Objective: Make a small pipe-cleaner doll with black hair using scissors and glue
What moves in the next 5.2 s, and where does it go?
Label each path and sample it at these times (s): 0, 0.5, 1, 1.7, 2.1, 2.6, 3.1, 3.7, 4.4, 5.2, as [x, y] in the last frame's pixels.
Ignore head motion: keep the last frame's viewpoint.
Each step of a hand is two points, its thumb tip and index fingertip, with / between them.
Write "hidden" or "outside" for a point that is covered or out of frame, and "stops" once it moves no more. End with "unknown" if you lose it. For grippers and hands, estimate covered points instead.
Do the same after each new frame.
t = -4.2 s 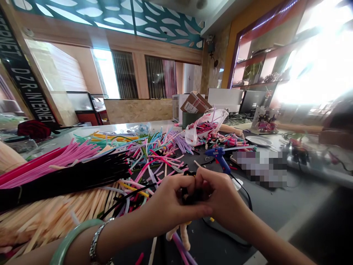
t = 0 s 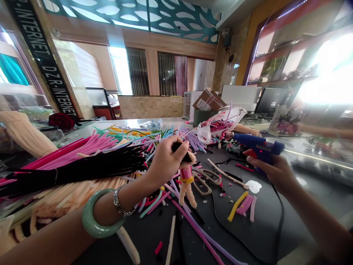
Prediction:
pipe-cleaner doll with black hair: [186, 174] [184, 173] [187, 178] [187, 179] [187, 180] [188, 181] [188, 181] [189, 179] [191, 178] [193, 177]
blue hot glue gun: [260, 146] [247, 177] [236, 183] [232, 184] [234, 184] [234, 184] [237, 182] [240, 179] [244, 176] [248, 174]
left hand: [190, 141]/[184, 152] [188, 142]/[183, 152] [190, 146]/[186, 156] [190, 146]/[188, 157] [191, 147]/[188, 157] [192, 148]/[190, 157] [192, 149]/[190, 156] [192, 147]/[190, 154] [190, 145]/[191, 153] [190, 142]/[192, 152]
right hand: [248, 158]/[246, 154] [237, 190]/[231, 174] [227, 199]/[226, 192] [223, 198]/[229, 196] [225, 200]/[230, 196] [227, 198]/[228, 190] [230, 197]/[235, 197] [233, 196]/[233, 195] [236, 194]/[234, 191] [240, 194]/[228, 187]

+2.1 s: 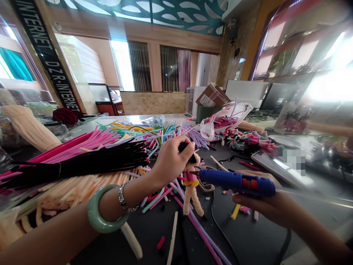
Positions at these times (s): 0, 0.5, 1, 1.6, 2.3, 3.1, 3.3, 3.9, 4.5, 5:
pipe-cleaner doll with black hair: [190, 177] [191, 177] [191, 177] [192, 176] [195, 175] [197, 174] stops
blue hot glue gun: [240, 183] [240, 182] [242, 180] [246, 177] [250, 174] [254, 173] [252, 172] [249, 172] [250, 169] [250, 169]
left hand: [195, 143]/[192, 153] [196, 144]/[194, 153] [196, 145]/[194, 152] [196, 143]/[194, 151] [194, 141]/[195, 150] [194, 138]/[197, 148] [195, 139]/[196, 148] [198, 139]/[192, 149] [199, 136]/[190, 145] [199, 136]/[189, 137]
right hand: [229, 199]/[235, 194] [232, 196]/[232, 188] [235, 195]/[239, 195] [238, 194]/[238, 193] [241, 193]/[238, 189] [246, 192]/[233, 185] [244, 191]/[236, 187] [245, 191]/[241, 190] [249, 186]/[242, 188] [248, 188]/[245, 190]

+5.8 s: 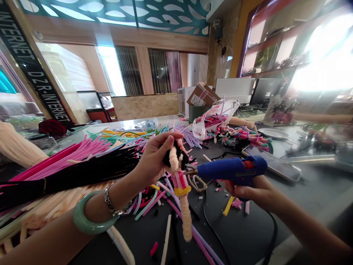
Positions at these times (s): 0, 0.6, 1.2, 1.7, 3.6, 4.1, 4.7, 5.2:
pipe-cleaner doll with black hair: [180, 181] [178, 182] [178, 183] [179, 182] [173, 178] [174, 179] [171, 179] [169, 180]
blue hot glue gun: [235, 169] [233, 169] [232, 170] [236, 171] hidden [211, 197] [208, 199] [209, 200]
left hand: [176, 137]/[182, 137] [178, 137]/[182, 142] [178, 137]/[182, 142] [178, 137]/[181, 142] [174, 144]/[181, 144] [173, 146]/[180, 146] [178, 148]/[186, 147] [181, 149]/[182, 157]

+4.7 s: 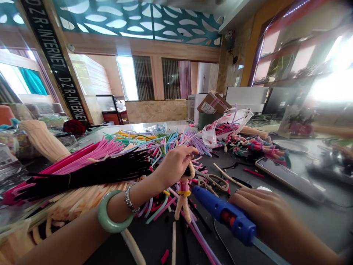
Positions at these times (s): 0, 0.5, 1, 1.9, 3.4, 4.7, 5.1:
pipe-cleaner doll with black hair: [184, 186] [183, 187] [182, 185] [186, 185] [208, 182] [221, 173] [201, 153]
blue hot glue gun: [223, 211] [224, 213] [226, 215] [235, 210] [253, 169] [279, 152] [279, 173]
left hand: [192, 156]/[200, 155] [196, 157]/[195, 165] [199, 155]/[182, 165] [193, 164]/[194, 163] [199, 154]/[193, 166] [220, 185]/[207, 173] [207, 163]/[192, 163]
right hand: [231, 212]/[235, 218] [232, 212]/[234, 217] [233, 215]/[233, 217] [241, 210]/[229, 205] [226, 189]/[232, 180] [256, 161]/[256, 160] [258, 183]/[254, 179]

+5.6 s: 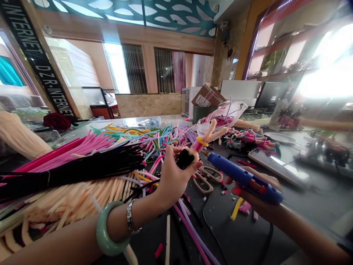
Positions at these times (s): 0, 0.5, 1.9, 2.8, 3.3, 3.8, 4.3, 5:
blue hot glue gun: [244, 178] [238, 177] [237, 174] [236, 178] [236, 174] stops
left hand: [203, 160]/[183, 154] [204, 163]/[186, 158] [201, 159]/[186, 158] [200, 157]/[186, 159] [201, 159]/[188, 160] [200, 158]/[188, 160] [199, 157]/[190, 160] [197, 154]/[194, 162]
right hand: [230, 187]/[229, 178] [228, 185]/[231, 181] [228, 184]/[236, 185] [227, 186]/[226, 174] [227, 183]/[231, 180] [229, 183]/[233, 183] [230, 182]/[238, 185] [230, 180]/[239, 185]

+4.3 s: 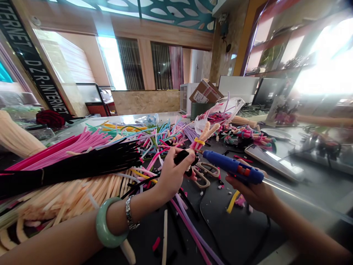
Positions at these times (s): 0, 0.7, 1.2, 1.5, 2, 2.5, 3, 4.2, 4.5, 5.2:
left hand: [196, 152]/[186, 156] [193, 150]/[191, 158] [190, 149]/[193, 154] [187, 148]/[194, 152] [185, 147]/[195, 153] [182, 148]/[194, 157] [189, 148]/[196, 155] [196, 160]/[193, 144] [193, 161]/[194, 145] [190, 157]/[191, 144]
right hand: [226, 176]/[234, 180] [226, 175]/[235, 179] [225, 174]/[236, 180] [226, 173]/[236, 179] [227, 172]/[237, 178] [228, 173]/[238, 178] [229, 175]/[227, 169] [227, 173]/[232, 174] [226, 170]/[232, 175] [224, 171]/[232, 177]

